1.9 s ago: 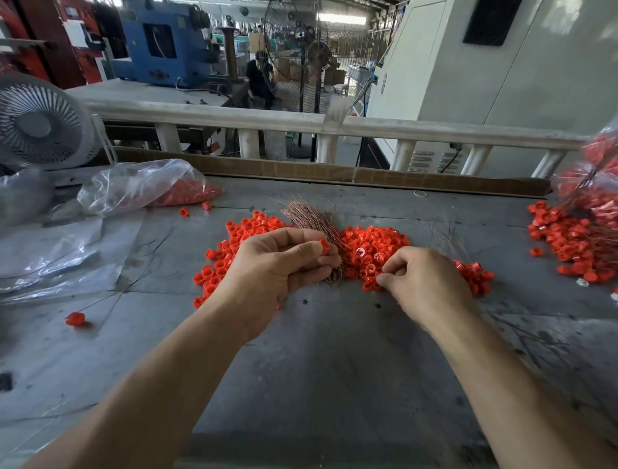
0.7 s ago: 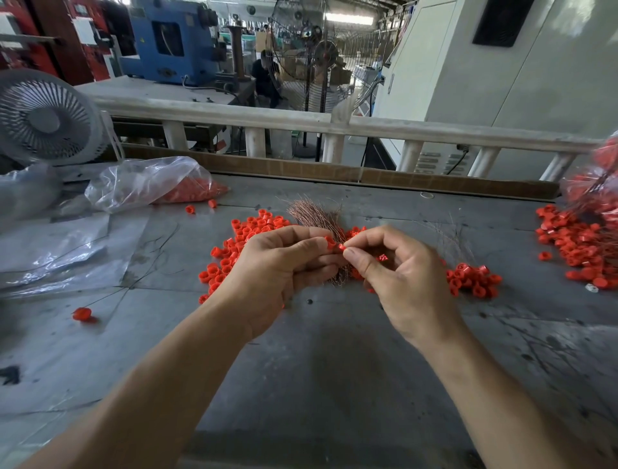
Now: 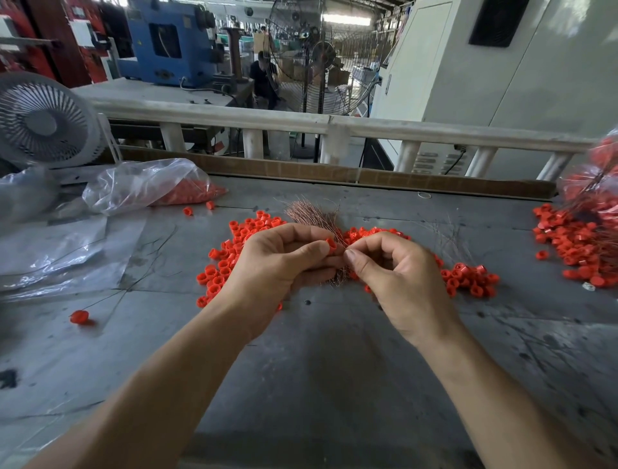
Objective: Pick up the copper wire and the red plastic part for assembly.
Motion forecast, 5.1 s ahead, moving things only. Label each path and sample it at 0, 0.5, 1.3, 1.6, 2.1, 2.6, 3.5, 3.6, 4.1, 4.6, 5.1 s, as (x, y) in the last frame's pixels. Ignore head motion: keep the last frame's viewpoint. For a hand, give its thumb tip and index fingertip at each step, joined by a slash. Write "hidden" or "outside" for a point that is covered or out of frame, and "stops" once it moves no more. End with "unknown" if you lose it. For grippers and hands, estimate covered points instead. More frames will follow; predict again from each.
red plastic cap with copper wire: (330, 244) (337, 247) (336, 249) (337, 243) (341, 243) (340, 246) (339, 244) (337, 244) (339, 250) (329, 263) (317, 283)
left hand: (326, 246)/(329, 238) (329, 251)/(334, 243) (329, 256)/(336, 245) (332, 247)/(340, 244) (331, 242)/(343, 249) (330, 244)/(340, 251) (330, 244)/(338, 250) (328, 246)/(337, 248) (322, 241)/(332, 247) (312, 241)/(316, 250) (297, 237)/(303, 241)
right hand: (346, 251)/(347, 258) (348, 248)/(349, 243) (343, 255)/(341, 251) (338, 251)/(340, 237) (343, 246)/(348, 241) (335, 252)/(343, 242) (343, 246)/(344, 237) (340, 251)/(339, 238) (332, 255)/(334, 241) (328, 268)/(322, 255) (315, 291)/(311, 281)

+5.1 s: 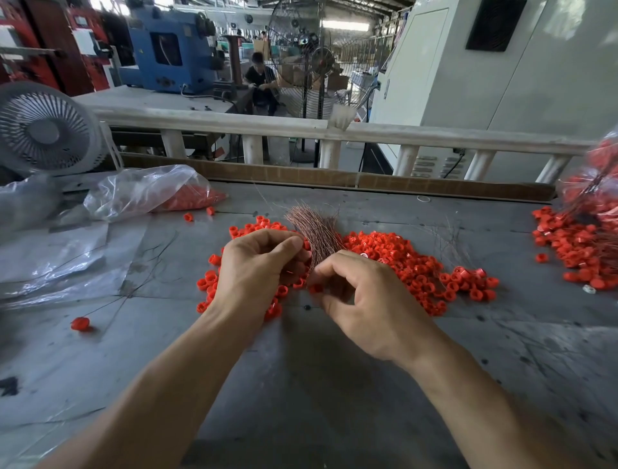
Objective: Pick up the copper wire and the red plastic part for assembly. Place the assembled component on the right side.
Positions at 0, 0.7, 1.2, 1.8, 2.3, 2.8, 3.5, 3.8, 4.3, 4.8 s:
red plastic cap with copper wire: (317, 287) (399, 241) (471, 267) hidden hidden hidden hidden hidden hidden hidden
thin copper wire: hidden hidden hidden hidden hidden (335, 263) (330, 249) (334, 254) (333, 249) (343, 251)
left hand: (297, 242)/(302, 246) (296, 241)/(306, 243) (296, 250)/(304, 252) (305, 268)/(308, 263) (304, 264)/(303, 264) (326, 273)/(333, 264) (325, 252)/(329, 252) (326, 255)/(328, 256) (326, 247)/(323, 249) (296, 247)/(297, 253)
right hand: (315, 295)/(310, 286) (397, 244)/(399, 236) (476, 267)/(472, 260) (350, 276)/(357, 272) (339, 276)/(348, 277) (341, 265)/(347, 269) (329, 262)/(323, 249) (334, 259)/(336, 265) (339, 254)/(337, 262) (347, 253)/(346, 263)

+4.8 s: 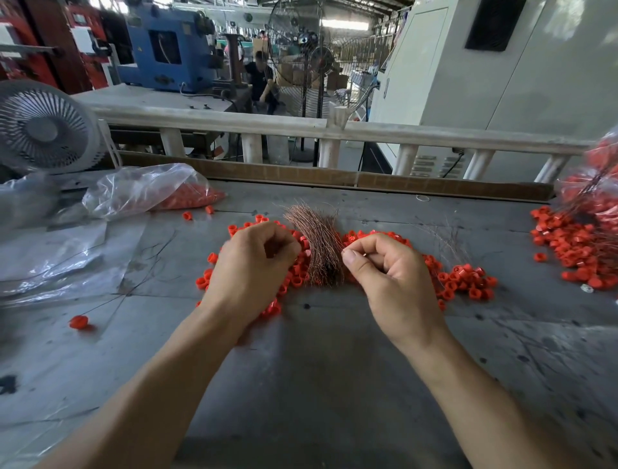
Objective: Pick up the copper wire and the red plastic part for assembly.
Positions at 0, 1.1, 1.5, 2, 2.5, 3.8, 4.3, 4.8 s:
left hand: (295, 246)/(295, 252) (320, 253)/(319, 239) (324, 254)/(326, 235) (333, 262)/(329, 244) (331, 259)/(338, 245) (323, 251)/(332, 241) stops

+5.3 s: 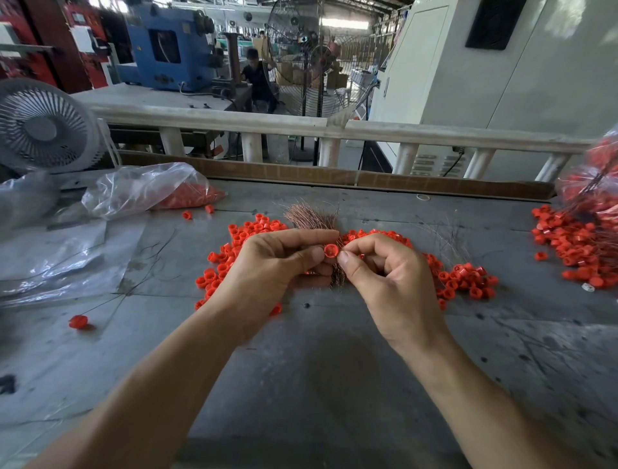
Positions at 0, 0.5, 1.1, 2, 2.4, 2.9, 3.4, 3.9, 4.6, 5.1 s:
thin copper wire: (340, 250) (343, 251) (343, 253) (348, 254) (341, 246) (332, 251) (329, 251) (336, 258) (338, 264) (341, 270)
red plastic cap: (331, 250) (334, 250) (335, 245) (340, 244) (329, 235) (323, 232) (320, 234) (326, 243) (331, 242) (338, 248)
left hand: (322, 253)/(336, 236) (324, 254)/(339, 241) (324, 250)/(338, 239) (331, 253)/(340, 241) (323, 238)/(329, 233) (317, 235)/(326, 231) (314, 236)/(319, 234) (320, 247)/(326, 244) (327, 248)/(334, 244) (331, 255)/(339, 249)
right hand: (340, 253)/(341, 262) (344, 251)/(342, 260) (344, 244)/(341, 250) (346, 245)/(345, 258) (352, 241)/(344, 253) (336, 253)/(335, 265) (390, 250)/(391, 260) (390, 249)/(398, 255) (348, 246)/(350, 234) (344, 253)/(341, 247)

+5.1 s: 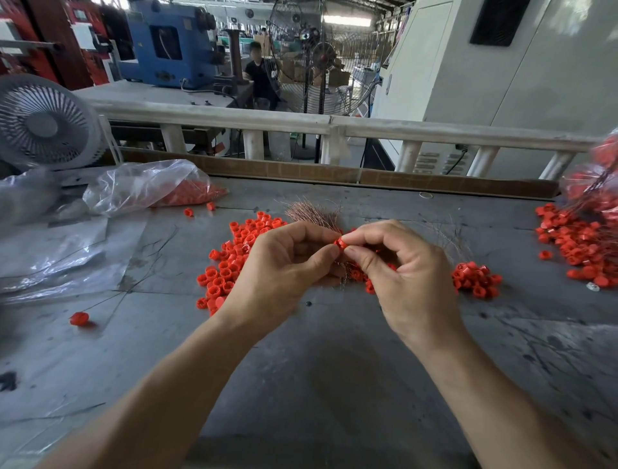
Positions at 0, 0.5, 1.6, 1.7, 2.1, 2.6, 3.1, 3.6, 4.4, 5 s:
thin copper wire: (343, 267) (343, 268) hidden hidden hidden hidden hidden hidden (320, 242) (318, 238)
left hand: (333, 251)/(341, 246) (332, 252)/(342, 247) (331, 251)/(339, 250) (332, 251)/(341, 250) (330, 245)/(343, 250) (330, 244)/(334, 251) (336, 248)/(337, 254) (318, 228)/(339, 253) (317, 235)/(318, 234) (298, 222)/(298, 231)
right hand: (346, 250)/(344, 244) (349, 252)/(344, 246) (342, 250)/(346, 246) (345, 250)/(347, 245) (349, 241)/(352, 244) (332, 249)/(333, 234) (343, 250)/(339, 246) (326, 253)/(329, 245) (324, 252)/(333, 246) (340, 258)/(339, 253)

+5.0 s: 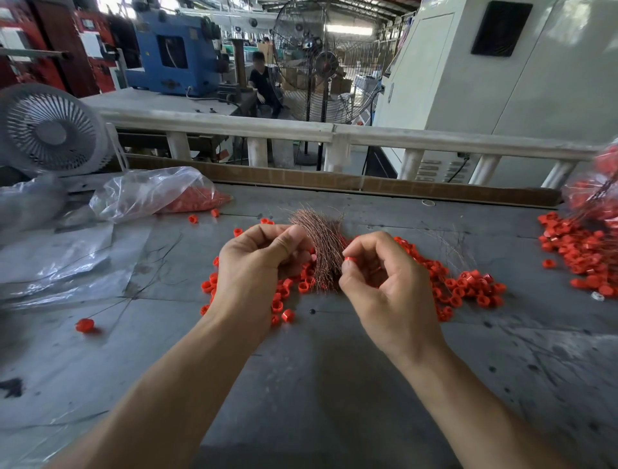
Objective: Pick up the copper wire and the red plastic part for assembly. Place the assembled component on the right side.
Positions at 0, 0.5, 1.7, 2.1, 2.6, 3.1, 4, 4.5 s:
thin copper wire: (323, 246) (304, 250) hidden hidden hidden hidden hidden hidden
red plastic cap: (349, 260) (331, 273) hidden hidden hidden hidden hidden hidden
thin copper wire: hidden hidden hidden hidden (328, 268) (341, 245) (325, 248) (338, 254)
left hand: (303, 230)/(304, 239) (284, 218)/(285, 226) (302, 261)/(306, 264) (306, 271)/(308, 273) (321, 267)/(323, 267) (337, 253)/(339, 252) (320, 243)/(318, 244) (298, 297)/(305, 292)
right hand: (345, 266)/(344, 261) (327, 278)/(324, 274) (402, 256)/(403, 257) (356, 272)/(357, 273) (362, 259)/(363, 265) (345, 255)/(336, 236) (328, 256)/(323, 266) (346, 255)/(337, 259)

